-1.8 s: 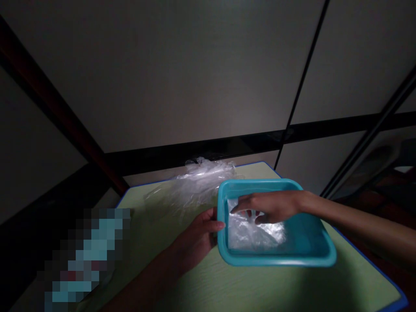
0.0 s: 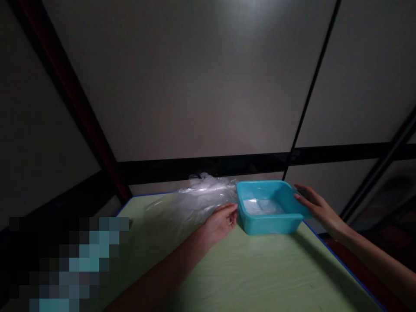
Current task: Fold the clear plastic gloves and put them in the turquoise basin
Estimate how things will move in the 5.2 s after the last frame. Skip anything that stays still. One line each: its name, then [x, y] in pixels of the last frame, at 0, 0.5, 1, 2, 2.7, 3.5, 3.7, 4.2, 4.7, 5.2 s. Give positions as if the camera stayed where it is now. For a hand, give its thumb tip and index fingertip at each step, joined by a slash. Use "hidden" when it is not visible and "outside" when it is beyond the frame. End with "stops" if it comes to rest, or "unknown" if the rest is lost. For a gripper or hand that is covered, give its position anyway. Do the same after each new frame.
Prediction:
clear plastic glove: hidden hidden [183, 215] [184, 236] [185, 243] [201, 296] [201, 299] [205, 297] [197, 300] [204, 305]
right hand: [295, 193]/[291, 184] [238, 222]/[231, 211] [201, 219]/[197, 219] [204, 245]/[203, 232] [198, 240]/[193, 215] [225, 233]/[220, 228] [218, 262]/[220, 230] [237, 265]/[227, 233] [240, 248]/[232, 226] [222, 262]/[214, 248]

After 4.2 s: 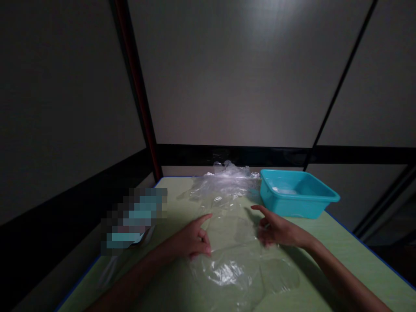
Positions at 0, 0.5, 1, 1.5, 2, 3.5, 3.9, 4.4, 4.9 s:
clear plastic glove: [234, 257] [228, 258] [235, 261] [240, 268] [241, 269] [236, 267] stops
left hand: [210, 253]/[210, 216] [191, 230]/[204, 207] [221, 256]/[226, 237] [225, 274]/[239, 251] [225, 282]/[239, 258] unknown
right hand: [262, 236]/[251, 211] [265, 223]/[256, 205] [251, 229]/[242, 218] [244, 248]/[240, 235] [271, 232]/[273, 239] [246, 225]/[242, 209] [248, 220]/[242, 211] [248, 222]/[242, 213] [259, 209]/[251, 220]

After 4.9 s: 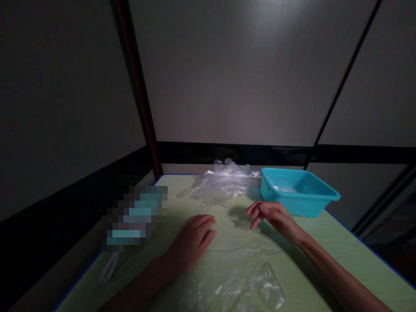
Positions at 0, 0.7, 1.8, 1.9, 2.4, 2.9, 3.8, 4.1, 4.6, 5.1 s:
left hand: [214, 232]/[219, 227] [225, 250]/[227, 220] [224, 248]/[227, 225] [224, 249]/[227, 225] [223, 252]/[227, 224] [223, 250]/[226, 224] [221, 250]/[225, 224] [222, 251]/[226, 224] [222, 253]/[224, 224] [230, 256]/[228, 225]
right hand: [260, 207]/[252, 218] [235, 258]/[227, 221] [237, 241]/[228, 218] [238, 240]/[229, 217] [241, 232]/[235, 212] [250, 217]/[243, 230] [249, 220]/[243, 212] [239, 252]/[233, 218] [244, 262]/[236, 223] [243, 256]/[238, 220]

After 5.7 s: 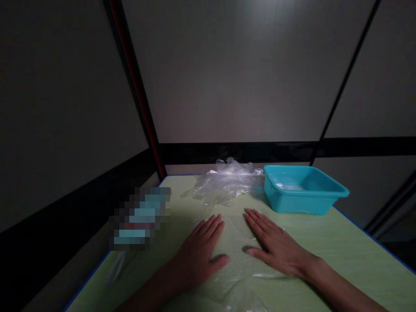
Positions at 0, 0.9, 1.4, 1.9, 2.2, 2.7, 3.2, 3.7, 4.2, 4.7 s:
clear plastic glove: [237, 262] [238, 261] [238, 261] [241, 262] [241, 261] [240, 260] [243, 262] [244, 262] [243, 264] [250, 261]
left hand: [224, 261]/[226, 225] [225, 261]/[227, 223] [226, 260]/[227, 223] [230, 258]/[228, 224] [230, 261]/[229, 224] [225, 264]/[226, 224] [232, 256]/[237, 229] [235, 270]/[237, 234] [226, 239]/[233, 227] [225, 229]/[252, 258]

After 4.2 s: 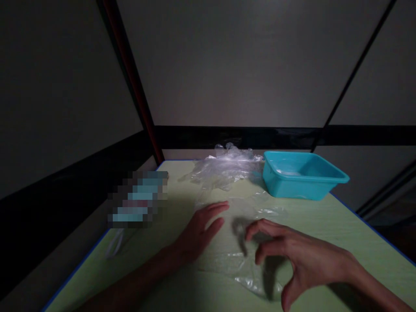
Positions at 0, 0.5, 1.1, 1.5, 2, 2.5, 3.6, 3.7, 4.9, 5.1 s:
clear plastic glove: [239, 243] [245, 241] [245, 230] [244, 229] [239, 227] [240, 227] [240, 225] [239, 225] [239, 233] [238, 241]
left hand: [223, 220]/[230, 209] [223, 211]/[248, 238] [222, 211]/[246, 237] [223, 210]/[244, 229] [222, 221]/[227, 212] [236, 260]/[244, 236] [241, 292]/[250, 242] [235, 282]/[245, 235] [230, 264]/[239, 246] [237, 288]/[246, 263]
right hand: outside/[256, 271] [290, 308]/outside [273, 254]/[270, 257] [263, 235]/[256, 224] [260, 218]/[253, 213] [246, 236]/[234, 211] [247, 234]/[241, 209] [247, 234]/[241, 209] [258, 215]/[249, 196] [253, 218]/[244, 198]

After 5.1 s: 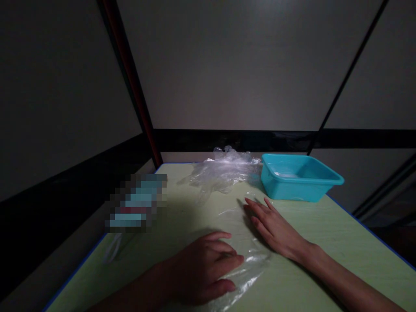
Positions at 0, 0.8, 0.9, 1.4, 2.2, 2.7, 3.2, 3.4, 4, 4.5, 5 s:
clear plastic glove: [238, 244] [244, 256] [244, 258] [244, 258] [242, 254] [240, 244] stops
left hand: [238, 291]/[246, 266] [228, 255]/[242, 238] [217, 230]/[228, 218] [213, 223]/[220, 210] [205, 211]/[207, 198] [204, 204]/[207, 194] [220, 184]/[220, 175] [217, 183]/[218, 174] [209, 206]/[218, 199] [221, 237]/[228, 211] [218, 225]/[218, 204]
right hand: [253, 220]/[243, 200] [257, 213]/[246, 206] [263, 203]/[255, 204] [264, 203]/[258, 202] [261, 204]/[254, 201] [259, 205]/[253, 202] [258, 208]/[251, 206] [259, 206]/[252, 204] [260, 205]/[251, 199] [248, 243]/[237, 210] [249, 225]/[244, 199]

